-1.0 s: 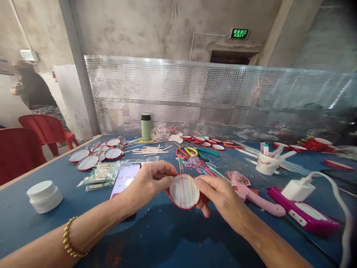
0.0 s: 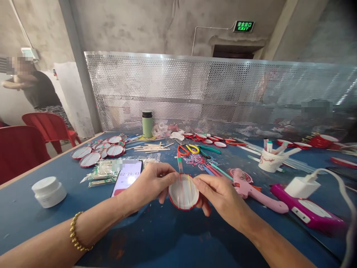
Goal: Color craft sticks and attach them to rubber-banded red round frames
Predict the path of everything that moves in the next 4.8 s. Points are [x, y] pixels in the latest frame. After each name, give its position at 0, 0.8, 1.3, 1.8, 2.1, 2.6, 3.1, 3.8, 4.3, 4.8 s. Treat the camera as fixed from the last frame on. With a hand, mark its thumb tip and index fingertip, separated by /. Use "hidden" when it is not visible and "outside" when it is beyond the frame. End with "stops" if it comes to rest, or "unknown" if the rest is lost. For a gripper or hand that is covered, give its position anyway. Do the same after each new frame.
red round frame with rubber bands and colored craft stick: [184, 192] [184, 193] [184, 194] [188, 186] [184, 179] [182, 176] [183, 174] [180, 173] [182, 173] [178, 170]
left hand: [182, 174]/[178, 186] [180, 177]/[179, 185] [180, 172]/[173, 189] [182, 183]/[177, 195] [178, 181]/[177, 190] [180, 179]/[175, 185] [179, 181]/[175, 184] [177, 176]/[174, 180] [183, 175]/[174, 181] [178, 171]/[171, 181]
right hand: [190, 177]/[197, 199] [191, 178]/[197, 199] [191, 180]/[196, 198] [195, 174]/[200, 191] [201, 168]/[199, 180] [199, 172]/[201, 184] [194, 180]/[190, 182] [193, 181]/[191, 190] [199, 177]/[197, 172] [199, 172]/[196, 162]

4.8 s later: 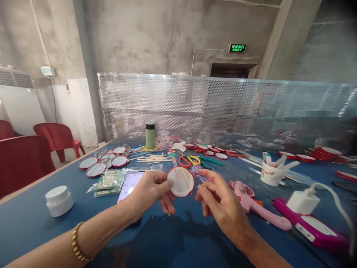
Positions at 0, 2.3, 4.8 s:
red round frame with rubber bands and colored craft stick: [180, 182] [88, 161] [88, 161]
left hand: [180, 183]/[174, 192] [78, 135]/[82, 134] [230, 156]/[232, 154]
right hand: [199, 185]/[197, 174] [190, 203]/[185, 201] unknown

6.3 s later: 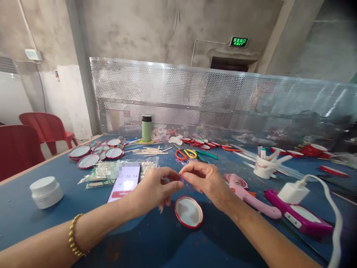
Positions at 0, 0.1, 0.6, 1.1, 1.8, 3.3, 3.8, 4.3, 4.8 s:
red round frame with white center: [189, 212] [189, 212] [189, 212] [189, 212] [191, 213] [182, 200] [185, 203] [178, 183] [169, 163]
pink rubber band: [182, 178] [178, 178] [178, 184] [186, 191] [194, 184] [182, 193] [187, 204] [178, 177] [169, 170]
left hand: [181, 182]/[180, 184] [185, 183]/[181, 189] [174, 186]/[174, 189] [179, 181]/[179, 186] [193, 230]/[186, 205] [173, 192]/[174, 192] [176, 197]/[190, 191] [175, 175]/[173, 172] [166, 160]/[162, 157]
right hand: [182, 174]/[180, 177] [181, 178]/[178, 181] [184, 188]/[183, 190] [183, 196]/[186, 207] [185, 193]/[190, 187] [177, 208]/[175, 193] [175, 224]/[177, 196] [185, 181]/[185, 190] [175, 189]/[177, 195]

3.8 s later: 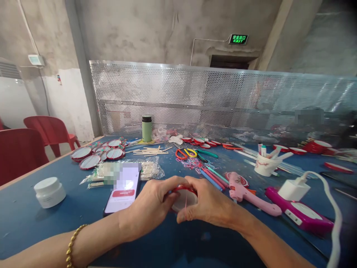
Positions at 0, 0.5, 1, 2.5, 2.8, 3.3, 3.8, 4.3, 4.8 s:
red round frame with white center: [184, 200] [176, 180] [167, 161] [181, 183] [183, 179] [184, 177] [174, 195] [175, 202] [178, 209]
pink rubber band: [186, 202] [177, 175] [168, 168] [177, 184] [178, 180] [178, 177] [169, 197] [172, 203] [174, 209]
left hand: [175, 194]/[190, 189] [174, 173]/[172, 170] [165, 158]/[161, 156] [175, 176]/[176, 175] [179, 174]/[176, 183] [189, 192]/[190, 199] [179, 183]/[172, 192] [180, 192]/[172, 201] [171, 206]/[183, 200]
right hand: [174, 221]/[176, 194] [183, 178]/[184, 188] [173, 186]/[176, 193] [179, 175]/[178, 182] [183, 170]/[182, 179] [185, 169]/[184, 177] [171, 187]/[174, 193] [197, 151]/[196, 154] [196, 159]/[198, 156]

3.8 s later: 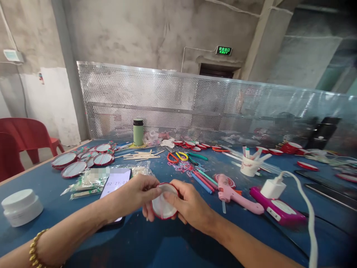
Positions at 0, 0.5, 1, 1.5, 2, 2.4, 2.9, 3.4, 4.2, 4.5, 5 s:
red round frame with white center: [165, 201] [165, 208] [168, 215] [168, 213] [166, 211] [162, 212] [163, 211] [165, 212] stops
pink rubber band: [160, 203] [162, 209] [165, 214] [165, 213] [163, 210] [160, 212] [162, 211] [165, 212] [160, 211] stops
red rubber band: hidden hidden hidden hidden hidden hidden hidden [184, 161] [194, 151] [191, 154] [182, 160]
left hand: [170, 188]/[163, 198] [171, 197]/[163, 207] [162, 212]/[174, 205] [166, 204]/[172, 202] [161, 200]/[169, 200] [160, 199]/[167, 201] [159, 199]/[167, 200] [162, 198]/[169, 195] [173, 164]/[176, 168] [188, 156]/[190, 157] [181, 160]/[182, 165]
right hand: [162, 192]/[165, 199] [188, 154]/[187, 158] [187, 162]/[189, 159] [188, 160]/[191, 158] [187, 163]/[185, 165] [193, 163]/[189, 165] [187, 160]/[190, 163] [183, 162]/[185, 162] [193, 151]/[193, 151] [194, 157]/[193, 157] [183, 162]/[185, 164]

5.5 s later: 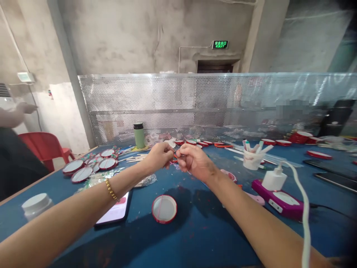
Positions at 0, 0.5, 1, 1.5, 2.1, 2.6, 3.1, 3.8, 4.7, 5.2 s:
red round frame with white center: [165, 208] [165, 208] [163, 209] [162, 192] [166, 195] [160, 187] [153, 173] [160, 172] [152, 171] [158, 177]
pink rubber band: [160, 208] [160, 208] [158, 207] hidden hidden hidden [153, 171] [157, 171] [150, 172] [155, 177]
red rubber band: [175, 155] [173, 158] [179, 173] [172, 186] [167, 190] [166, 180] [155, 173] [160, 170] [153, 170] [159, 176]
left hand: [170, 154]/[172, 157] [171, 161]/[169, 164] [166, 229]/[166, 202] [160, 204]/[163, 183] [162, 206]/[167, 182] [157, 195]/[161, 175] [154, 182]/[150, 163] [157, 178]/[158, 164] [152, 172]/[151, 178] [155, 176]/[156, 181]
right hand: [178, 152]/[179, 155] [176, 155]/[171, 158] [170, 184]/[173, 167] [170, 198]/[167, 179] [165, 201]/[163, 189] [165, 184]/[172, 193] [160, 181]/[160, 187] [160, 175]/[163, 184] [161, 180]/[158, 181] [166, 174]/[166, 174]

